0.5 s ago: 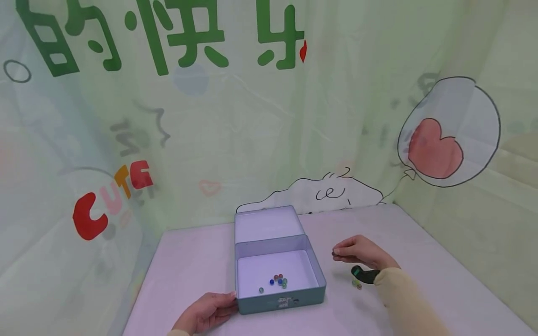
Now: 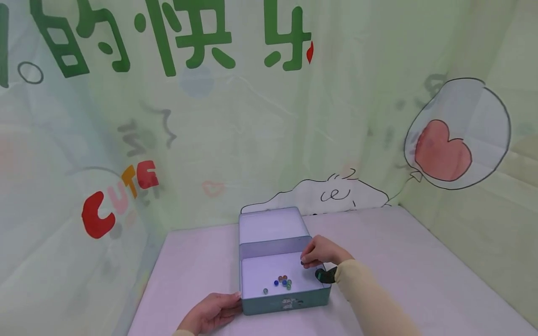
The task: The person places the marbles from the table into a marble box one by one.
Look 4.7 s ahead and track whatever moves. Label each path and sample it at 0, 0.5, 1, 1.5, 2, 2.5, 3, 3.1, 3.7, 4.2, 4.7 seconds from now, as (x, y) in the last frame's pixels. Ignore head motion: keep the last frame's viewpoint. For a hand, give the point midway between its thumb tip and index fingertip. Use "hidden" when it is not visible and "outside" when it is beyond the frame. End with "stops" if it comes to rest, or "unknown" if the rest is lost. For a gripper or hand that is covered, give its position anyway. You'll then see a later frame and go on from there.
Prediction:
blue-green glass marble: (303, 263) (298, 267) (290, 273) stops
yellow-green glass marble: (363, 282) (363, 282) (363, 282) (363, 282) (363, 282) (365, 282) (368, 281) (371, 278) (356, 264) (307, 262) (298, 271)
right hand: (314, 261) (312, 263) (315, 253) (367, 254) (378, 277) (374, 282) (380, 277) (383, 274) (368, 261) (319, 261) (308, 267)

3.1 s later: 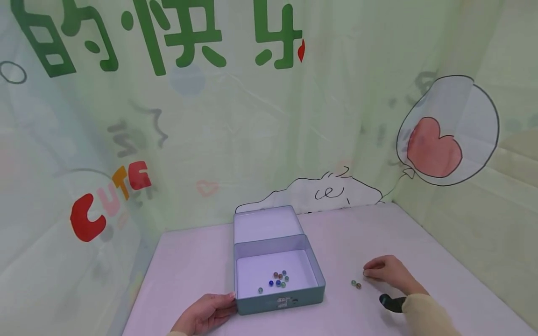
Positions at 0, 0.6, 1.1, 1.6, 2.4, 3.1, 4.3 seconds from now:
yellow-green glass marble: (365, 274) (350, 261) (302, 261) (292, 270) (298, 259) (303, 250) (303, 250)
right hand: (377, 270) (362, 258) (313, 259) (303, 265) (311, 250) (374, 272) (371, 283)

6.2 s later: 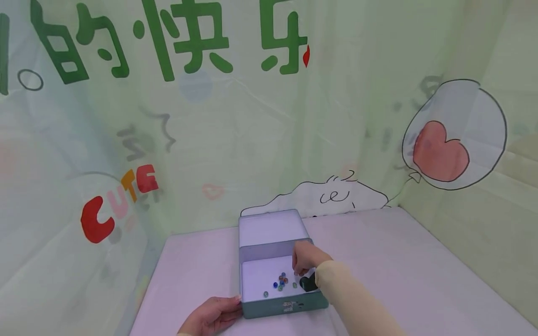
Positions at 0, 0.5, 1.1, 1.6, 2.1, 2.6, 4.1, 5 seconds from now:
reddish-brown glass marble: (302, 271) (291, 279) (288, 286) stops
pale green glass marble: (360, 288) (360, 288) (360, 288) (360, 288) (360, 288) (359, 288) (322, 264) hidden
right hand: (308, 271) (304, 272) (314, 261) (366, 256) (377, 282) (370, 285) (332, 260) unknown

